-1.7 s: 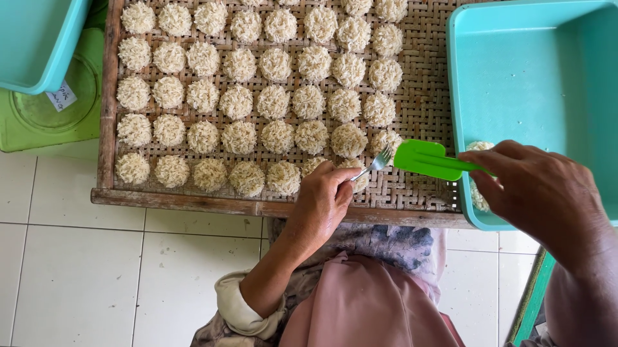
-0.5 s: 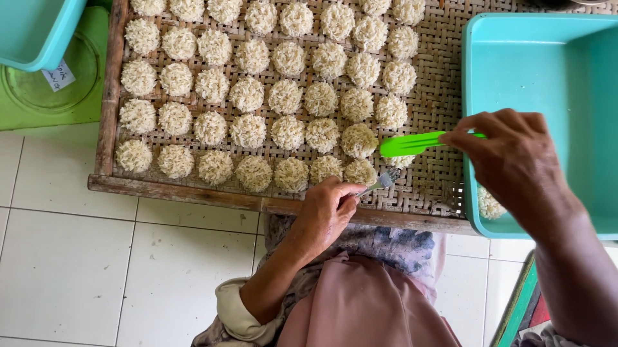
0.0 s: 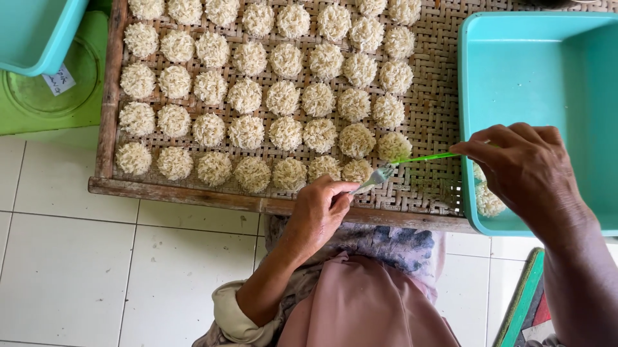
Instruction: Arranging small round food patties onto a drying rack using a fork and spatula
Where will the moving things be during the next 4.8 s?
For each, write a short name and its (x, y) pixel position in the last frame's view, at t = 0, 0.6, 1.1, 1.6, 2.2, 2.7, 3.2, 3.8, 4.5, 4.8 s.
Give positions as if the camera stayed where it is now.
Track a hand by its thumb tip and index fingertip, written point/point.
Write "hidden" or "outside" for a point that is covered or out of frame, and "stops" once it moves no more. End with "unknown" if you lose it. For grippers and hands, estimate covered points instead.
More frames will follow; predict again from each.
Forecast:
metal fork: (373, 180) (388, 182) (476, 133) (493, 134) (382, 152) (405, 207) (390, 204) (376, 220) (374, 211) (375, 211)
green plastic spatula: (430, 157) (593, 151) (566, 158) (523, 159) (493, 190) (440, 198) (450, 190) (411, 164) stops
round rice patty: (479, 171) (479, 171) (479, 171) (484, 159) (453, 181) (410, 179) (393, 179) stops
left hand: (350, 199)/(355, 187) (361, 203)/(370, 187) (448, 161)/(450, 149) (469, 161)/(465, 150) (354, 175)/(364, 157) (372, 229)/(391, 209) (361, 227)/(381, 205) (353, 239)/(364, 224) (351, 233)/(360, 217) (353, 233)/(361, 219)
right hand: (477, 153)/(460, 148) outside (598, 167)/(592, 156) (536, 160)/(522, 154) (523, 194)/(509, 177) (459, 209)/(455, 192) (486, 200)/(478, 182) (456, 165)/(429, 156) (461, 167)/(425, 158) (459, 162)/(425, 156)

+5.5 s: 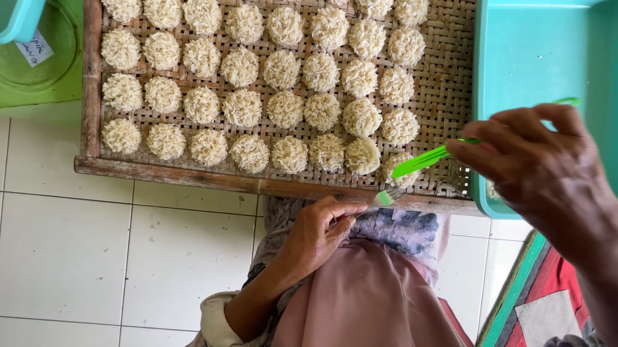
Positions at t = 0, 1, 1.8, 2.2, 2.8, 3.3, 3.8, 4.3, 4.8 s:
metal fork: (378, 200) (359, 194) (364, 187) (366, 189) (369, 188) (374, 189) (375, 202) (483, 164) (524, 139)
green plastic spatula: (431, 157) (424, 181) (456, 184) (440, 170) (435, 180) (432, 158) (491, 155) outside (588, 165)
round rice patty: (400, 170) (400, 170) (400, 170) (405, 161) (403, 161) (409, 154) stops
round rice patty: (546, 178) (546, 178) (546, 178) (546, 178) (546, 178) (546, 178) (546, 178) (546, 178) (561, 167)
left hand: (352, 223)/(363, 206) (336, 220)/(345, 200) (343, 211)/(352, 192) (344, 215)/(353, 196) (348, 214)/(357, 195) (346, 219)/(359, 197) (346, 232)/(361, 205) (452, 195)/(450, 190) (497, 168)/(489, 160)
right hand: (488, 153)/(455, 147) (462, 202)/(451, 185) (486, 213)/(480, 196) (468, 197)/(464, 181) (470, 206)/(459, 186) (479, 172)/(454, 159) (573, 165)/(546, 151) outside outside/(609, 157)

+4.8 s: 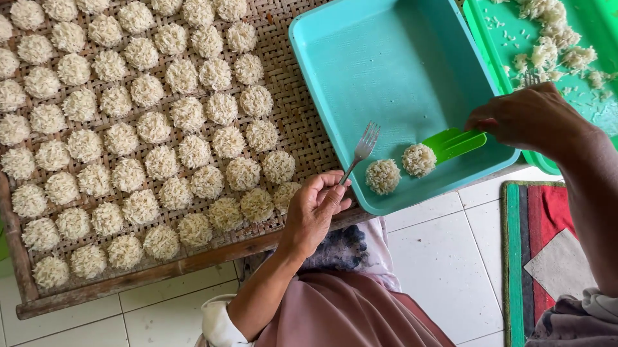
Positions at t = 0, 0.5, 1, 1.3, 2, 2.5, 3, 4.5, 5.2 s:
metal fork: (357, 157) (358, 159) (353, 146) (360, 145) (330, 112) (311, 105) (319, 110) (319, 107) (321, 70)
green plastic spatula: (458, 143) (452, 140) (449, 155) (419, 164) (383, 47) (379, 13) (361, 11) (365, 43) (398, 19)
round rice patty: (383, 176) (383, 176) (383, 176) (382, 177) (353, 53) (351, 33) (356, 36) stops
round rice patty: (418, 160) (414, 159) (414, 144) stops
left hand: (342, 190)/(345, 182) (340, 194)/(341, 185) (338, 180)/(339, 172) (347, 174)/(346, 169) (319, 148)/(322, 142) (306, 143)/(311, 136) (314, 149)/(319, 142) (315, 144)/(319, 137) (309, 98)/(309, 79)
right hand: (473, 127)/(473, 128) (470, 120)/(468, 124) (486, 137)/(465, 135) (440, 153)/(427, 154) (404, 51)/(388, 37) (412, 3)/outside outside (410, 26)/(380, 25) (431, 16)/(411, 4)

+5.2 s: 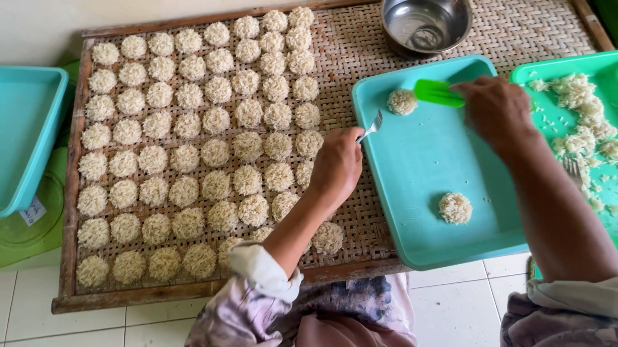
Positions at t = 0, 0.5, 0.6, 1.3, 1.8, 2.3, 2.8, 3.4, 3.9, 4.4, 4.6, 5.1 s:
metal fork: (371, 128) (379, 114) (380, 113) (338, 118) (216, 140) (209, 137) (214, 139) (218, 141) (226, 143) (355, 197) (390, 215) (409, 209)
green plastic spatula: (443, 93) (461, 97) (460, 101) (427, 91) (355, 12) (358, 3) outside (359, 5) (346, 3) (463, 130) (523, 196) (466, 202)
round rice patty: (402, 101) (402, 101) (402, 101) (407, 77) (338, 7) (338, 5) (334, 8) (331, 14) (331, 14) hidden hidden hidden
round rice patty: (455, 207) (455, 207) (455, 207) (455, 207) (455, 207) (455, 207) (455, 207) (455, 207) (455, 207) (455, 207) (455, 207) (443, 226)
left hand: (356, 150)/(359, 134) (370, 130)/(372, 123) (370, 129)/(373, 122) (326, 139)/(331, 123) (209, 179)/(206, 153) (197, 172)/(200, 153) (202, 173)/(204, 153) (206, 173)/(208, 154) (214, 176)/(216, 157) (324, 226)/(331, 218) (372, 242)/(373, 232) (392, 234)/(392, 227)
right hand: (474, 95)/(457, 83) (488, 103)/(480, 93) (487, 108)/(479, 100) (446, 97)/(437, 88) (368, 10)/(368, 8) outside outside outside/(380, 1) outside unknown

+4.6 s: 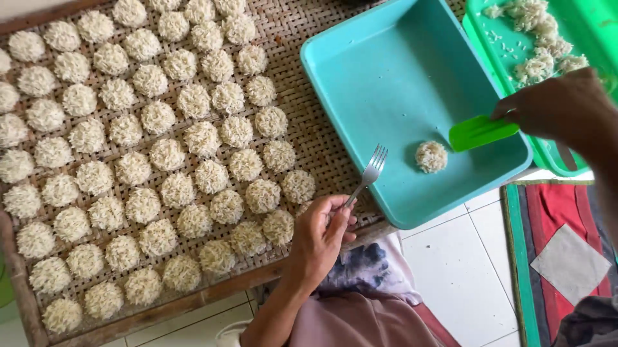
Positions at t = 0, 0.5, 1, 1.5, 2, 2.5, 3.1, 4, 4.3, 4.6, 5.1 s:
metal fork: (364, 181) (381, 170) (387, 153) (376, 174) (376, 169) (377, 172) stops
green plastic spatula: (485, 131) (434, 148) (480, 116) (424, 165) (418, 169) (414, 185) (423, 193) (440, 198) (439, 186) (420, 188) (454, 167)
round rice patty: (432, 156) (415, 180) (413, 196) stops
left hand: (350, 212)/(350, 201) (369, 199)/(368, 191) (370, 198)/(369, 196) (367, 201)/(365, 194) stops
right hand: (514, 123)/(506, 114) (475, 122)/(454, 123) (517, 114)/(495, 114) (471, 157)/(444, 145) (462, 168)/(432, 158) (458, 181)/(422, 174) (456, 191)/(452, 182) (485, 196)/(460, 184) (477, 187)/(460, 178) (452, 188)/(449, 181) (474, 162)/(475, 159)

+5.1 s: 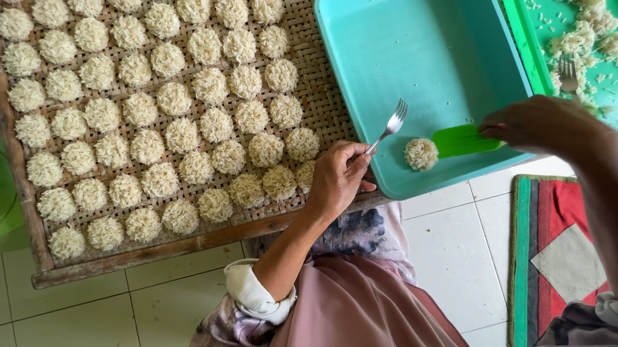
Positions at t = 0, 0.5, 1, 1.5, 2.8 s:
metal fork: (386, 131) (388, 132) (234, 112) (196, 108) (217, 111)
green plastic spatula: (467, 140) (430, 148) outside outside outside
round rice patty: (421, 153) (400, 151) outside outside outside
left hand: (371, 158)/(373, 152) (368, 160)/(370, 151) (227, 156)/(231, 134) (185, 146)/(197, 133) (202, 147)/(213, 138)
right hand: (490, 134)/(491, 133) (441, 140)/(434, 142) outside outside outside

